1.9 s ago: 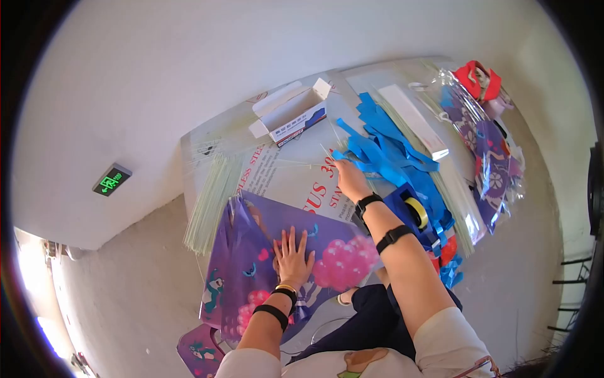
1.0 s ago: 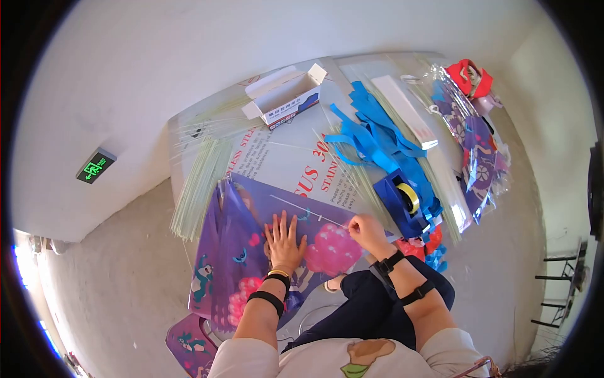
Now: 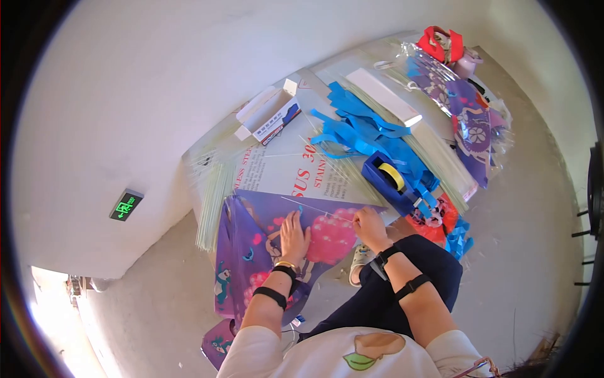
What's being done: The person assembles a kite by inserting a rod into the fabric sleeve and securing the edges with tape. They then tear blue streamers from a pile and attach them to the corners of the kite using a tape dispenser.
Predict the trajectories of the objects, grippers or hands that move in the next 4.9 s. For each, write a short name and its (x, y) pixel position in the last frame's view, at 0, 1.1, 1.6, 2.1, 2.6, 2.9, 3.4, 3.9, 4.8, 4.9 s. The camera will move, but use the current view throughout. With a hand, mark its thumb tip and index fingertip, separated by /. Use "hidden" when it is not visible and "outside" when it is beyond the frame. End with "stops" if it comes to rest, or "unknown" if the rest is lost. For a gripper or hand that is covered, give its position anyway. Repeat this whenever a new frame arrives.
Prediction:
thin translucent kite rod: (320, 210) (312, 203) (309, 203) (311, 204) stops
right hand: (356, 221)/(356, 221) (344, 207)/(345, 205) (314, 207)/(315, 200) (315, 206)/(317, 201) (318, 207)/(320, 202) (329, 208)/(332, 203) stops

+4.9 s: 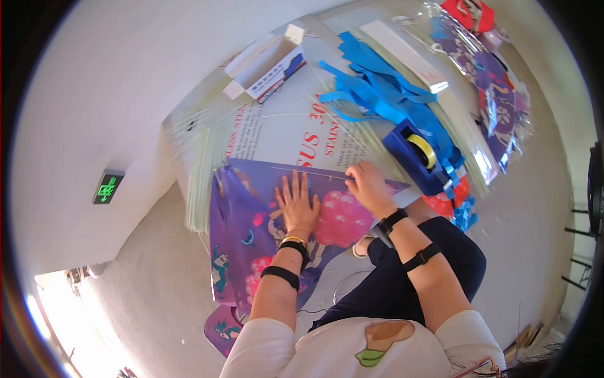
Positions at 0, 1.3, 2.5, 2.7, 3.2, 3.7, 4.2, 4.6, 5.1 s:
long clear tape strip: hidden hidden hidden (443, 174) (445, 176) (486, 226) (488, 245) stops
left hand: (315, 196)/(304, 173) (315, 197)/(305, 174) (314, 200)/(305, 192) (316, 199)/(307, 193) (450, 201)/(449, 186) (446, 199)/(447, 183) (450, 212)/(461, 191) (450, 199)/(457, 184) (441, 218)/(455, 200)
right hand: (350, 182)/(352, 177) (354, 202)/(355, 181) (455, 180)/(452, 179) (452, 178)/(450, 180) (450, 183)/(449, 184) (505, 257)/(501, 258) (509, 277)/(505, 277) (513, 280)/(511, 280) (514, 285)/(510, 285)

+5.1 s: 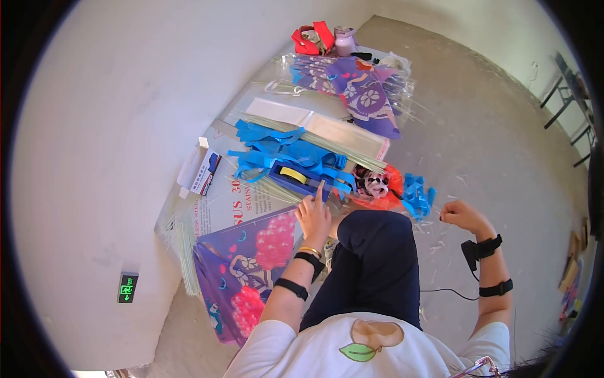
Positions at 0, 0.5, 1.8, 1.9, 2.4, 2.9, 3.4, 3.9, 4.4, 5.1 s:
long clear tape strip: (382, 206) (386, 210) (251, 220) stops
left hand: (327, 209)/(322, 190) (328, 185)/(330, 192) (216, 232)/(215, 233) (217, 232)/(216, 234) (219, 233)/(217, 235) (217, 232)/(215, 235) (217, 230)/(214, 234) (217, 231)/(216, 234) (217, 231)/(215, 234) (218, 236)/(213, 240)
right hand: (443, 218)/(444, 221) (442, 220)/(443, 222) (287, 209)/(289, 206) (287, 207)/(288, 205) (287, 203)/(286, 202) stops

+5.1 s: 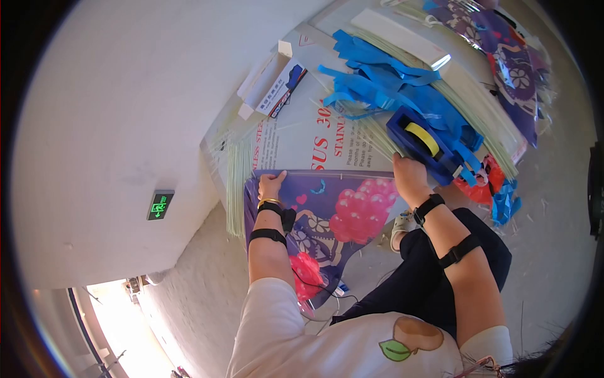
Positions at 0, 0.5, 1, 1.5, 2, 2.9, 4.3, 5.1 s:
long clear tape strip: (339, 172) (355, 174) (357, 173) (343, 170) stops
left hand: (283, 173)/(274, 177) (372, 194)/(372, 184) (389, 200)/(386, 178) (386, 199)/(380, 175) (385, 198)/(378, 174) (385, 200)/(378, 174) (296, 185)/(282, 171) (383, 236)/(378, 215)
right hand: (399, 169)/(398, 164) (433, 177)/(435, 178) (436, 185)/(436, 184) (405, 176)/(407, 177) (403, 174)/(407, 174) (404, 179)/(404, 172) (405, 197)/(398, 184) (459, 168)/(462, 164)

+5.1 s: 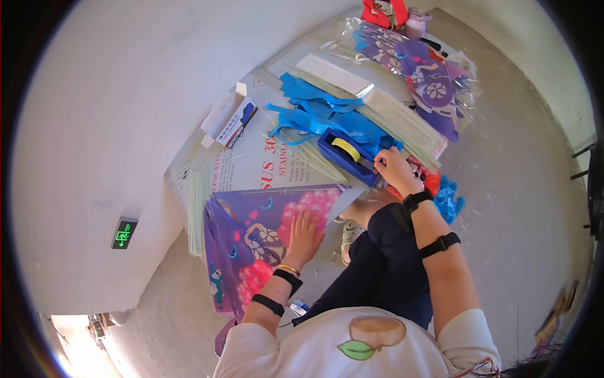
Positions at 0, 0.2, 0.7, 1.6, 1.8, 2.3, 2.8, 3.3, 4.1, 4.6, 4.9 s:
short clear tape piece: hidden hidden hidden hidden hidden (380, 174) (379, 176) (375, 184) (342, 198) (342, 197) (347, 195)
left hand: (323, 232)/(317, 215) (340, 239)/(335, 220) (342, 241)/(336, 224) (341, 243)/(332, 224) (339, 251)/(332, 229) (338, 249)/(329, 228) (337, 249)/(328, 228) (332, 228)/(324, 208) (335, 220)/(329, 194) (341, 219)/(335, 193) (341, 220)/(336, 193)
right hand: (377, 165)/(380, 162) (374, 163)/(377, 165) (376, 162)/(379, 165) (392, 171)/(395, 175) (396, 178)/(398, 182) (384, 171)/(385, 173) (382, 176)/(383, 177) (380, 180)/(379, 186) (347, 196)/(341, 198) (343, 203)/(344, 204) (358, 211)/(359, 211)

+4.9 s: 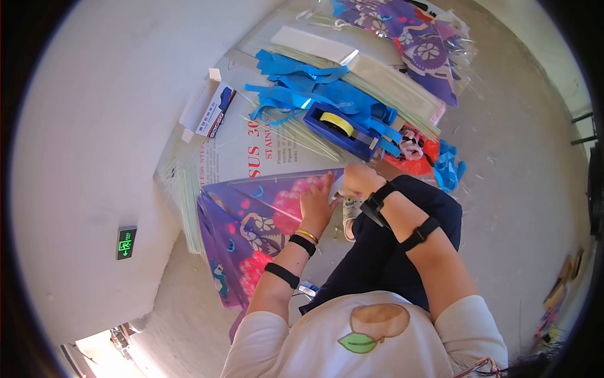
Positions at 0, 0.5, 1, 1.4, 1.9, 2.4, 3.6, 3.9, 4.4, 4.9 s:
left hand: (338, 200)/(329, 172) (342, 206)/(337, 173) (337, 205)/(333, 172) (330, 196)/(307, 170) (308, 187)/(284, 170) (379, 183)/(380, 160) (374, 179)/(376, 154) (373, 179)/(375, 155) (371, 179)/(376, 155) (351, 219)/(349, 200)
right hand: (355, 190)/(356, 189) (362, 192)/(369, 194) (369, 184)/(368, 192) (379, 169)/(378, 175) (394, 141)/(393, 141) (370, 136)/(374, 138) (393, 150)/(396, 147) (373, 139)/(366, 124) (392, 145)/(394, 135) (379, 147)/(387, 129)

